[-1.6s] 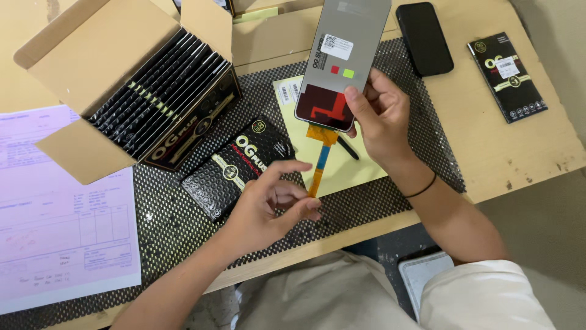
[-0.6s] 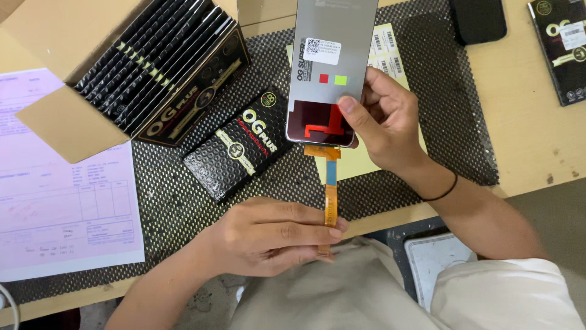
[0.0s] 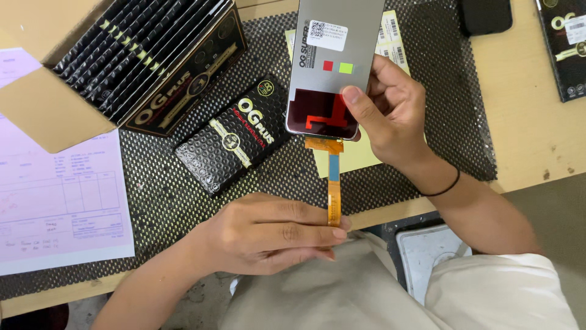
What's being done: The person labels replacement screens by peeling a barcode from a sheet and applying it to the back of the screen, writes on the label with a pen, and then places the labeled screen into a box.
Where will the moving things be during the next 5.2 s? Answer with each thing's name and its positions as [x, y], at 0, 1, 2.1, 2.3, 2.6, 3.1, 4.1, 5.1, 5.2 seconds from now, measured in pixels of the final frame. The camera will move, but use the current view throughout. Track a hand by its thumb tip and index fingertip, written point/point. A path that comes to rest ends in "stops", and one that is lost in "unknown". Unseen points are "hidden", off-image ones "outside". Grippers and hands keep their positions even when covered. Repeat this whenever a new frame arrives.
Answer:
phone replacement screen with orange flex cable: [334, 53] [294, 141] [265, 107] [264, 105] [268, 108] [271, 109] [315, 128] [302, 146] [298, 149]
small white barcode label: hidden [402, 51] [385, 60] [384, 58] [379, 56] [387, 55] [331, 131] [308, 136] [309, 138]
left hand: [330, 254]/[342, 235] [311, 165]/[325, 169] [253, 122]/[251, 80] [254, 122]/[256, 84] [256, 121]/[263, 88] [260, 122]/[276, 103] [303, 149]/[315, 142] [311, 143]/[305, 155] [296, 121]/[308, 146]
right hand: [346, 91]/[341, 63] [310, 134]/[304, 157] [390, 51]/[379, 48] [385, 54]/[374, 48] [380, 53]/[372, 50] [383, 61]/[373, 53] [336, 132]/[341, 117] [324, 125]/[324, 81] [320, 133]/[313, 85]

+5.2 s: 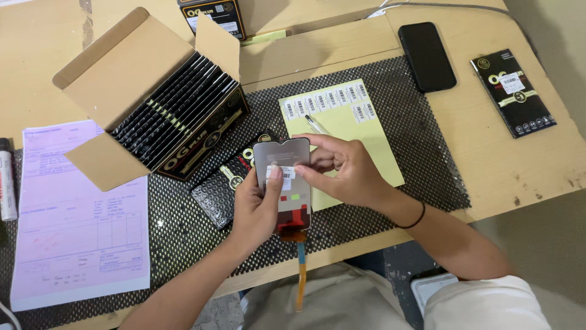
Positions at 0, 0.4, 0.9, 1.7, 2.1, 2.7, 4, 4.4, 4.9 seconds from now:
phone replacement screen with orange flex cable: [284, 185] [255, 180] [270, 169] [295, 177] [295, 176] [296, 176] [295, 178] [282, 170] [274, 180]
black and clear pen: hidden [327, 138] [387, 148] [366, 180] [362, 179] [363, 176] [362, 180] [376, 148] [311, 123]
small white barcode label: [284, 172] [246, 167] [261, 160] [292, 179] [293, 177] [294, 177] [293, 179] [277, 164] [272, 168]
left hand: [280, 164]/[290, 182] [262, 166]/[258, 169] [267, 174]/[264, 152] [310, 208]/[307, 193] [307, 205]/[306, 190] [304, 208]/[303, 192] [305, 205]/[303, 191] [288, 188]/[280, 158] [284, 179]/[271, 155]
right hand: [301, 173]/[293, 138] [343, 160]/[345, 139] [337, 148]/[344, 140] [304, 167]/[326, 177] [301, 164]/[321, 176] [302, 161]/[323, 172] [303, 160]/[325, 175] [327, 131]/[337, 150] [311, 142]/[312, 109]

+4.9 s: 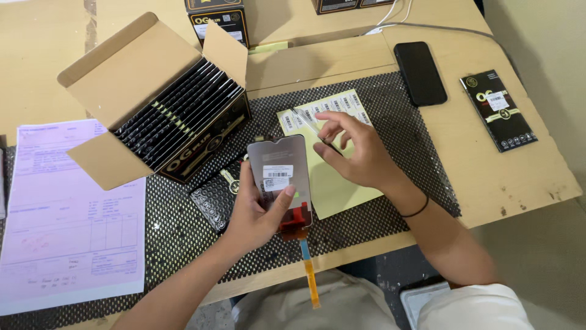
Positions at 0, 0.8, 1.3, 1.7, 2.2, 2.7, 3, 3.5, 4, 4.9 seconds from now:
phone replacement screen with orange flex cable: [280, 183] [341, 108] [320, 118] [292, 146] [292, 151] hidden hidden hidden hidden hidden
black OG Plus bubble sleeve: [220, 194] [248, 180] [254, 179] [255, 178] [258, 179] [261, 176] [262, 173] [205, 148] [175, 166] [258, 140]
OG Plus cardboard box of sleeved screens: [179, 116] [179, 116] [179, 116] [179, 116] [179, 116] [179, 116] [179, 116] [179, 116] [202, 134] [250, 164]
small white barcode label: [278, 171] [355, 92] [330, 109] [290, 147] [284, 156] hidden hidden hidden hidden hidden
left hand: [290, 182]/[277, 158] [290, 193]/[252, 142] [300, 185]/[247, 132] [298, 184]/[248, 137] [297, 185]/[256, 140] [296, 184]/[255, 140] [289, 188]/[244, 132] [203, 161]/[160, 153] [162, 187]/[104, 196] [259, 149]/[253, 124]
right hand: [315, 149]/[318, 117] [376, 92]/[383, 72] [352, 112]/[366, 89] [323, 153]/[325, 130] [315, 167]/[317, 140] [302, 180]/[299, 149] [303, 184]/[301, 167] [248, 163]/[233, 145] [211, 163]/[221, 152] [259, 198]/[272, 151]

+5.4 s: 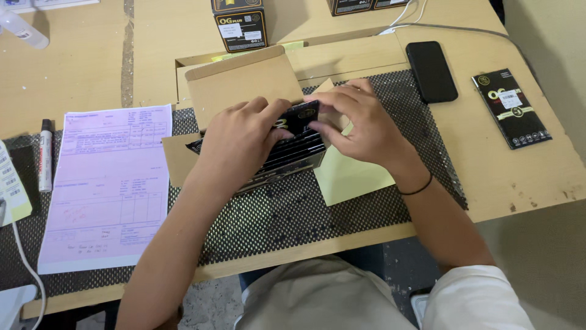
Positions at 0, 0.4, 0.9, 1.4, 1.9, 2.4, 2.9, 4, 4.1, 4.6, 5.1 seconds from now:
black OG Plus bubble sleeve: [275, 126] [264, 132] [262, 137] [262, 137] [263, 137] [245, 105] [400, 109] [394, 118] [393, 119] [388, 117] [383, 115]
left hand: [284, 135]/[286, 110] [228, 145]/[224, 144] [236, 146]/[231, 140] [243, 161]/[233, 156] [245, 157]/[239, 160] [170, 110]/[162, 107] [277, 176]/[266, 167] [266, 175]/[265, 156] [266, 176]/[266, 159] [269, 168]/[255, 137] [272, 172]/[261, 146]
right hand: [308, 126]/[307, 100] [309, 123]/[310, 111] [285, 139]/[292, 133] [280, 142]/[292, 135] [279, 145]/[289, 139] [311, 84]/[292, 77] [419, 87]/[418, 79] [420, 99]/[417, 89] [421, 100]/[418, 90] [415, 101]/[412, 91] [412, 100]/[406, 90]

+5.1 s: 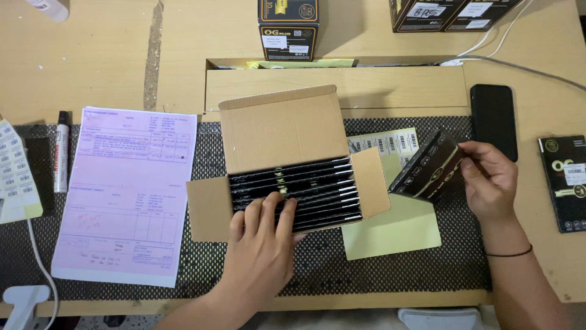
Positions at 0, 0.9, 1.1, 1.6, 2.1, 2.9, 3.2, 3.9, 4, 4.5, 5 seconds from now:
black OG Plus bubble sleeve: [428, 167] [424, 167] [423, 167] [432, 137] [410, 145] stops
left hand: [300, 232]/[291, 200] [315, 233]/[286, 174] [325, 240]/[284, 171] [329, 237]/[294, 174] [286, 246]/[269, 200] [260, 198]/[252, 189] [224, 221]/[256, 195] [223, 185]/[236, 167] [224, 187]/[237, 169] [223, 189]/[239, 175] [221, 188]/[238, 174]
right hand: [466, 161]/[461, 146] [463, 161]/[459, 147] [463, 161]/[458, 147] [473, 143]/[471, 128] [436, 152]/[448, 142] [335, 199]/[341, 182] [357, 247]/[345, 209] [319, 229]/[315, 226] [317, 227]/[319, 229] [325, 230]/[315, 231] [317, 232]/[303, 221]

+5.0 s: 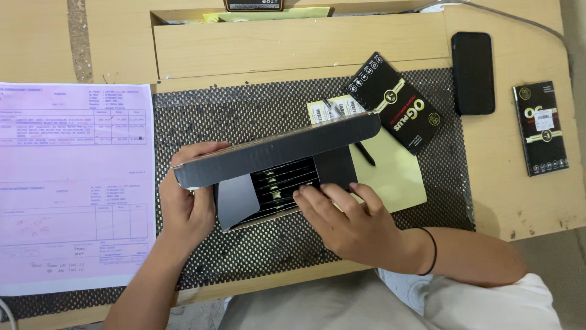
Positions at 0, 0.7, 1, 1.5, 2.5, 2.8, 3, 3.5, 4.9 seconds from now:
OG Plus cardboard box of sleeved screens: [282, 179] [282, 178] [283, 177] [282, 178] [283, 179] [281, 178] [283, 174] [286, 171] [293, 161]
left hand: [198, 168]/[215, 149] [200, 168]/[217, 150] [202, 168]/[217, 149] [202, 169]/[216, 150] [201, 169]/[217, 148] [202, 167]/[217, 147] [221, 174]/[216, 143] [230, 177]/[213, 159] [284, 207]/[283, 199]
right hand: [315, 205]/[297, 194] [301, 210]/[283, 185] [300, 210]/[283, 184] [298, 214]/[277, 178] [290, 217]/[276, 164] [288, 216]/[270, 164] [319, 220]/[306, 175] [345, 162]/[374, 106] [386, 170]/[406, 123]

